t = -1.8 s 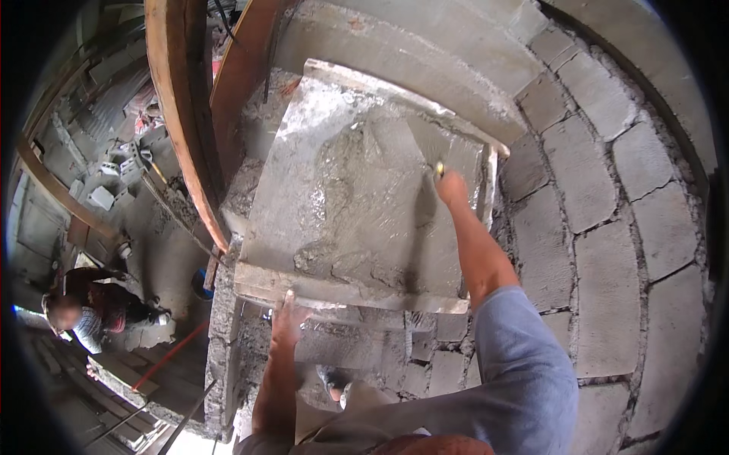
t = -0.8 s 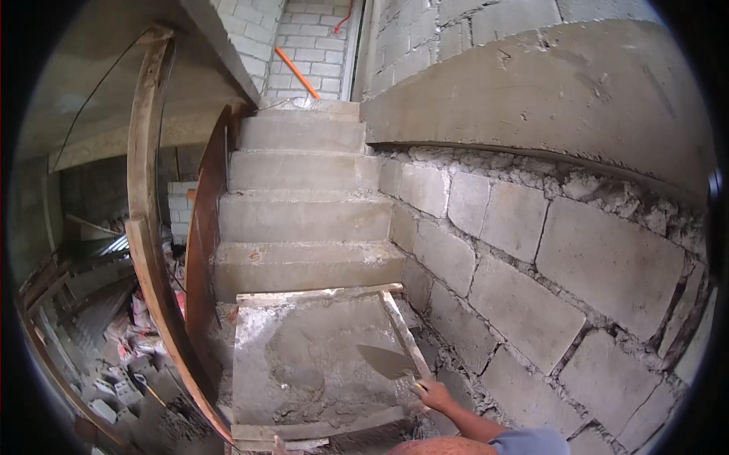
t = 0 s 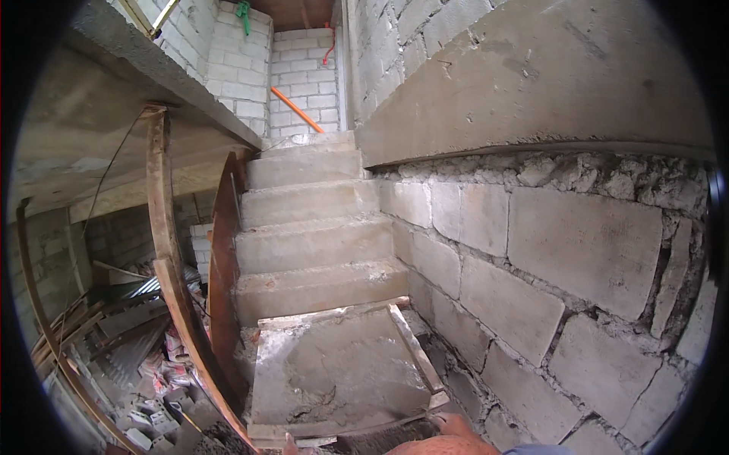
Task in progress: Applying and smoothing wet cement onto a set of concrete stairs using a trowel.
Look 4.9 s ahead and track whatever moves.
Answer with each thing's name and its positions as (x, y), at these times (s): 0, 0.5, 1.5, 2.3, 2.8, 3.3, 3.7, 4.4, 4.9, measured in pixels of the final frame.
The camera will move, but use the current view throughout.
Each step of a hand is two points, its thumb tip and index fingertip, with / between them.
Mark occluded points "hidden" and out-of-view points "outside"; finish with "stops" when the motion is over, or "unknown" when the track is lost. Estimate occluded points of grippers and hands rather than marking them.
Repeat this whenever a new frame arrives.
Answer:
steel trowel with yellow handle: (431, 420) (433, 407) (382, 359) (362, 328) (310, 371) (349, 382) (333, 409) (327, 405) (392, 450)
left hand: (311, 443)/(289, 427) (319, 440)/(295, 421) (289, 445)/(300, 447) outside/(296, 448) outside (316, 453)/(295, 441) (318, 454)/(299, 445) (312, 454)/(295, 441) (284, 439)/(295, 443)
right hand: (436, 416)/(434, 414) (447, 417)/(446, 407) (398, 369)/(403, 367) (354, 348)/(358, 347) (332, 376)/(332, 368) (370, 384)/(372, 378) (355, 407)/(357, 401) (348, 392)/(354, 389) (420, 429)/(417, 430)

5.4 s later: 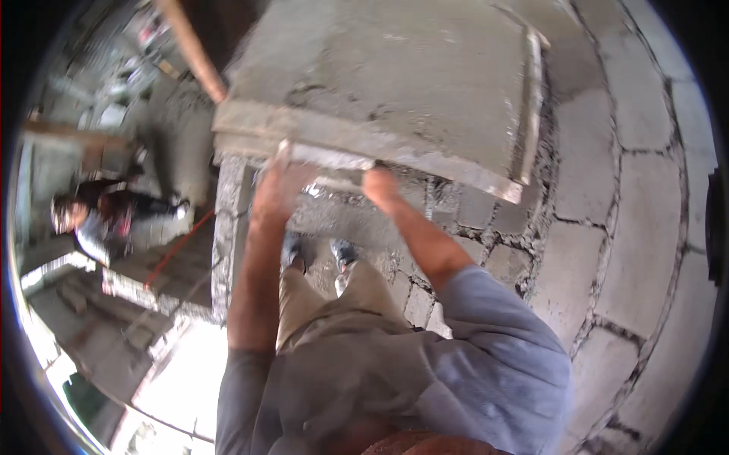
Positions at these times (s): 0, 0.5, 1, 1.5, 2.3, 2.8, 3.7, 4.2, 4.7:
steel trowel with yellow handle: (426, 226) (425, 224) (512, 129) (436, 101) (325, 46) (447, 114) (446, 155) (474, 65) (467, 86)
left hand: (284, 145)/(299, 144) (278, 148)/(296, 148) (281, 145)/(298, 147) (286, 155)/(291, 148) (305, 161)/(297, 146) (281, 148)/(293, 147) (281, 145)/(293, 148) (290, 145)/(295, 142) (287, 142)/(294, 141)
right hand: (368, 174)/(370, 176) (435, 252)/(442, 254) (518, 158)/(524, 162) (445, 117)/(452, 113) (378, 57)/(366, 45) (487, 130)/(481, 119) (473, 175)/(471, 162) (483, 90)/(488, 93) (492, 114)/(498, 112)

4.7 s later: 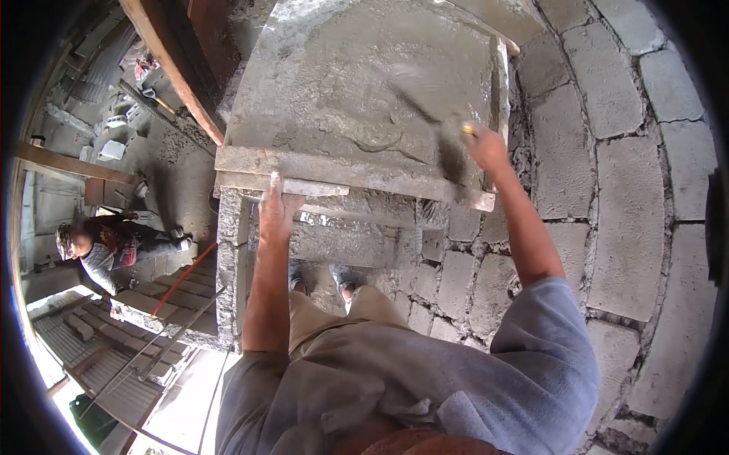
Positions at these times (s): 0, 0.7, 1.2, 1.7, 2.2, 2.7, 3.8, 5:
steel trowel with yellow handle: (440, 106) (350, 130) (371, 151) (375, 231) (418, 242) (456, 252) (322, 123) (359, 138)
left hand: (278, 174)/(285, 172) (287, 178)/(288, 174) (297, 197)/(281, 177) (268, 184)/(284, 175) (268, 189)/(285, 186) (275, 182)/(289, 181) stops
right hand: (465, 129)/(472, 127) (390, 137)/(395, 127) (421, 160)/(426, 153) (415, 244)/(416, 243) (356, 190)/(362, 178) (474, 284)/(476, 287) (376, 112)/(358, 108) (411, 143)/(413, 135)

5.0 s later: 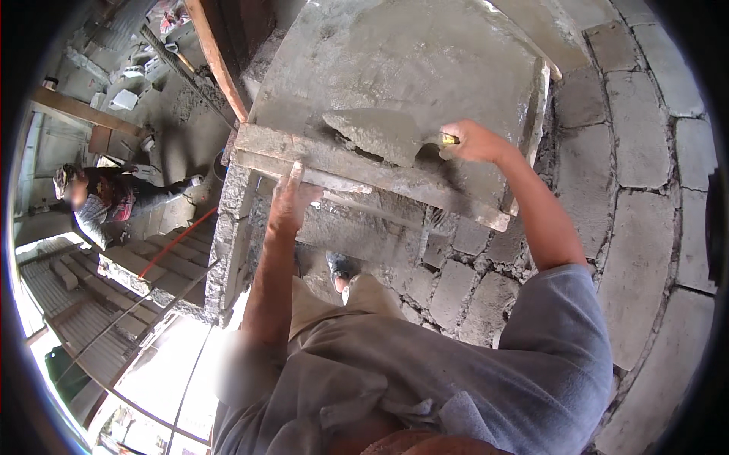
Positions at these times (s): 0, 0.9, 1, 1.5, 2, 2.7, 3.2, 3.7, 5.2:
steel trowel with yellow handle: (393, 134) (428, 228) (429, 231) (440, 266) (567, 186) (687, 128) (700, 174) (679, 277) (633, 312)
large mortar board with blotchy white underside: (399, 94) (399, 94) (399, 94) (399, 94) (413, 82) outside outside outside outside
left hand: (297, 168)/(308, 164) (301, 163)/(313, 170) (296, 163)/(310, 169) (270, 153)/(295, 142) (259, 175)/(282, 126) unknown
right hand: (446, 151)/(448, 143) (377, 207)/(380, 201) (372, 197)/(376, 189) (438, 297)/(442, 301) (537, 222)/(549, 212) (678, 115)/(676, 120) (699, 158)/(693, 158) (651, 286)/(648, 287) (641, 313)/(641, 313)

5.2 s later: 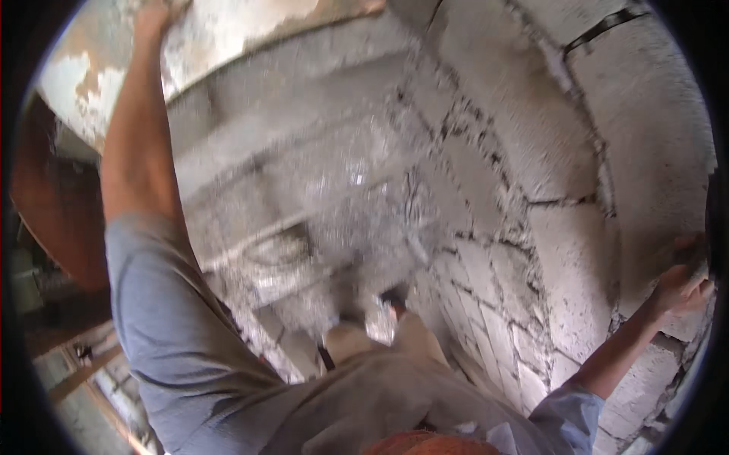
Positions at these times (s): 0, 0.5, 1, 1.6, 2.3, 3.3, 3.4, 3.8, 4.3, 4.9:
steel trowel with yellow handle: (690, 249) (703, 257) (708, 217) (590, 220) (432, 225) (454, 240) (452, 243) (465, 248) (467, 267) (422, 274)
large mortar board with blotchy white underside: (199, 34) (236, 60) (154, 67) stops
smaller wood-framed mortar board: hidden hidden (176, 360) (176, 360) (176, 360) (176, 360) (176, 360) (176, 360) (176, 360) (169, 321)
left hand: outside (228, 34)/(202, 9) (355, 267)/(334, 247) (315, 369)/(308, 367) (294, 367)/(291, 363) (233, 376)/(251, 360) (228, 374)/(247, 359) (228, 375)/(242, 367) (222, 376)/(241, 371) (186, 385)/(182, 380)
right hand: (701, 249)/(703, 243) (705, 256)/(704, 247) (705, 214)/(706, 210) (692, 141)/(689, 153) (457, 257)/(464, 254) (473, 261)/(476, 260) (470, 268)/(478, 266) (483, 278)/(490, 276) (485, 292)/(488, 291) (447, 291)/(452, 292)

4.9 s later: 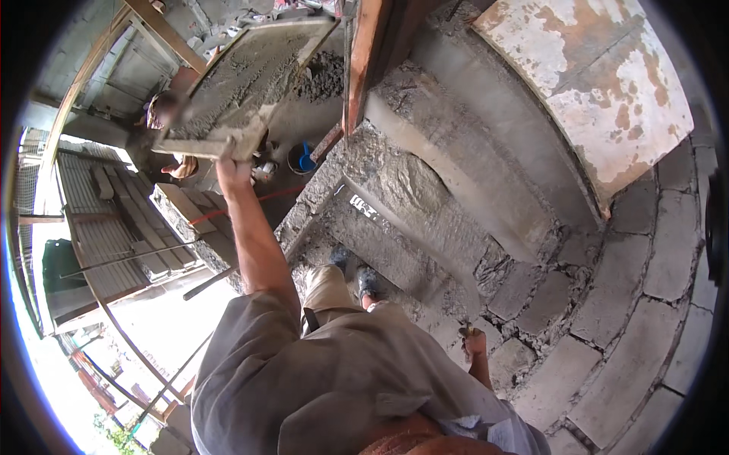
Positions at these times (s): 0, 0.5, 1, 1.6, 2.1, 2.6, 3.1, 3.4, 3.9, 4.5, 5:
steel trowel with yellow handle: (461, 303) (455, 280) (424, 253) (414, 253) (433, 232) (453, 242) (556, 265) (545, 249) (544, 241) (537, 237) (519, 244)
smaller wood-framed mortar board: (245, 89) (219, 106) (212, 168) (291, 195) (315, 83) (311, 109) (434, 188) (448, 189) (451, 185) (455, 181) (461, 180)
left hand: (230, 136)/(231, 128) (173, 96)/(173, 74) (143, 212)/(133, 153) (435, 372)/(422, 167) unknown
right hand: (462, 328)/(463, 331) (448, 307)/(448, 312) (419, 284)/(420, 288) (408, 271)/(392, 270) (420, 246)/(408, 237) (444, 254)/(432, 248) (533, 267)/(531, 269) (524, 254)/(524, 258) (521, 246)/(523, 250) (513, 253)/(513, 260) (497, 272)/(500, 274)

